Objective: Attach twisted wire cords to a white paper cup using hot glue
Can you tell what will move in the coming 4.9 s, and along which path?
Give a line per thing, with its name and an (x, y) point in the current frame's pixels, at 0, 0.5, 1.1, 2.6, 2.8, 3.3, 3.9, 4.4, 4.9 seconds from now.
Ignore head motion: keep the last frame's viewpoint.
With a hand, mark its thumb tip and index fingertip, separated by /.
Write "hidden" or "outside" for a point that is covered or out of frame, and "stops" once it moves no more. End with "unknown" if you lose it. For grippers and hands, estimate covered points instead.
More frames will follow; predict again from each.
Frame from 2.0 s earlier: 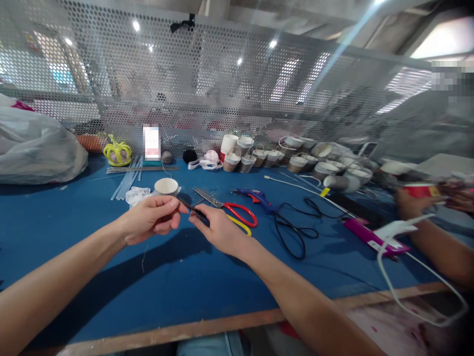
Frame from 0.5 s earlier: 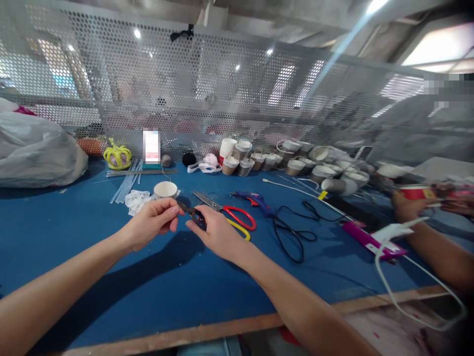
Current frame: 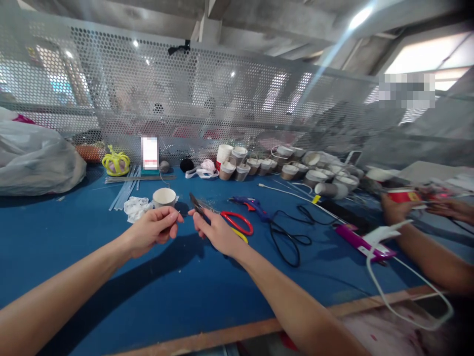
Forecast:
small black pliers: (199, 210) (187, 215) (188, 223) (188, 181) (185, 183) stops
thin twisted wire cord: (183, 218) (178, 212) (175, 213) hidden hidden (160, 208) (180, 206) (184, 204) (189, 211)
left hand: (182, 213)/(181, 222) (178, 210)/(180, 217) (175, 215)/(177, 222) (175, 206)/(179, 208) (175, 207)/(179, 209) (162, 189)/(159, 192) (178, 206)/(175, 217) (182, 222)/(175, 231) (182, 225)/(176, 234)
right hand: (193, 213)/(189, 218) (188, 221)/(184, 225) (183, 227)/(182, 228) (184, 186)/(192, 182) (181, 188)/(186, 182) (161, 220)/(159, 223) (180, 199)/(181, 207) (180, 202)/(182, 208) (187, 204)/(188, 209)

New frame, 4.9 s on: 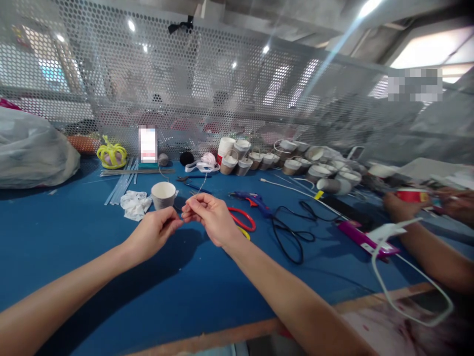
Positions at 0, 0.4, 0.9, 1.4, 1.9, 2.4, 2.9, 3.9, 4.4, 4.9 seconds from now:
left hand: (182, 222)/(176, 231) (182, 221)/(175, 231) (186, 220)/(183, 229) (184, 223)/(181, 231) (186, 222)/(178, 234) (183, 226)/(179, 238) (183, 225)/(182, 235) (185, 229)/(185, 238) (181, 225)/(179, 234) (182, 225)/(177, 233)
right hand: (188, 199)/(189, 204) (190, 199)/(190, 202) (185, 204)/(185, 208) (191, 199)/(191, 205) (193, 198)/(194, 204) (199, 192)/(201, 197) (197, 195)/(200, 203) (199, 194)/(195, 198) (194, 196)/(191, 197) (181, 212)/(182, 211)

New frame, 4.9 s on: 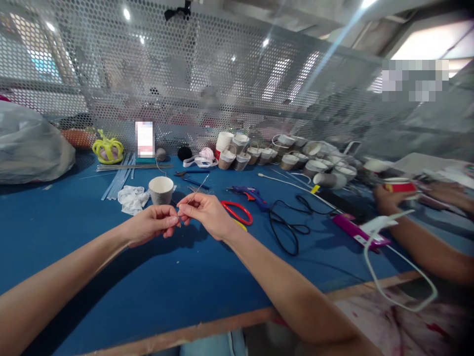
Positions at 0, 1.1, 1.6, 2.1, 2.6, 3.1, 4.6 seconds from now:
left hand: (180, 218)/(176, 227) (182, 218)/(184, 226) (183, 218)/(185, 227) (182, 217)/(185, 220) (183, 217)/(180, 226) stops
right hand: (179, 206)/(180, 205) (189, 192)/(189, 196) (193, 189)/(191, 193) (190, 192)/(189, 195) (183, 202)/(184, 206) stops

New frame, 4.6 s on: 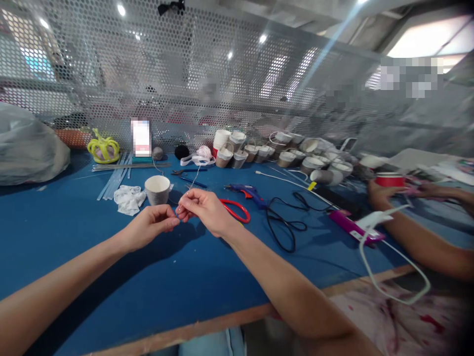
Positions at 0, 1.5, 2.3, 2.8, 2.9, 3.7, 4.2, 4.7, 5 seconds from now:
thin twisted wire cord: (184, 199) (177, 208) (164, 185) (174, 189) (176, 190) (197, 198) (207, 191) (209, 191) (203, 203)
white paper cup wrapped in gray yarn: (157, 190) (157, 190) (157, 190) (154, 189) (149, 184) (173, 199) (175, 203) stops
crumpled white cloth: (129, 199) (129, 199) (129, 199) (129, 199) (129, 199) (129, 199) (138, 201) (85, 210) (85, 210)
gray yarn strand: hidden hidden (185, 200) (182, 200) (187, 190) (189, 191) (190, 192) (190, 192) hidden
left hand: (179, 220)/(173, 226) (181, 221)/(175, 233) (161, 196)/(162, 199) (152, 193)/(149, 193) (151, 190)/(146, 191) (179, 206)/(180, 213) (139, 197)/(151, 192) (103, 176)/(102, 173) (190, 202)/(203, 195)
right hand: (178, 200)/(181, 205) (180, 198)/(181, 205) (205, 206)/(201, 200) (193, 203)/(191, 204) (199, 193)/(199, 193) (189, 198)/(186, 200) (203, 183)/(202, 190) (206, 181)/(205, 188) (203, 186)/(202, 192)

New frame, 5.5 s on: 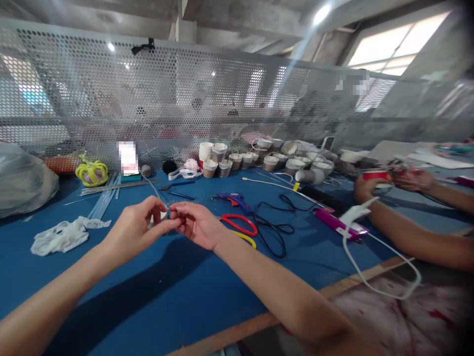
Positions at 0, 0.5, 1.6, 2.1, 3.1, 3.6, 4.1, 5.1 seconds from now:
thin twisted wire cord: (167, 211) (155, 197) hidden (157, 220) (156, 215) stops
white paper cup wrapped in gray yarn: (156, 219) (156, 219) (156, 219) (159, 200) stops
blue hot glue gun: (236, 200) (236, 200) (222, 173) (214, 180) (197, 198) (196, 198) (196, 199) (195, 194)
right hand: (177, 206)/(174, 206) (201, 190)/(201, 187) (217, 182)/(218, 184) (203, 189)/(201, 194) (187, 207)/(192, 218) (186, 207)/(192, 220) (186, 208)/(193, 222) (186, 205)/(192, 216)

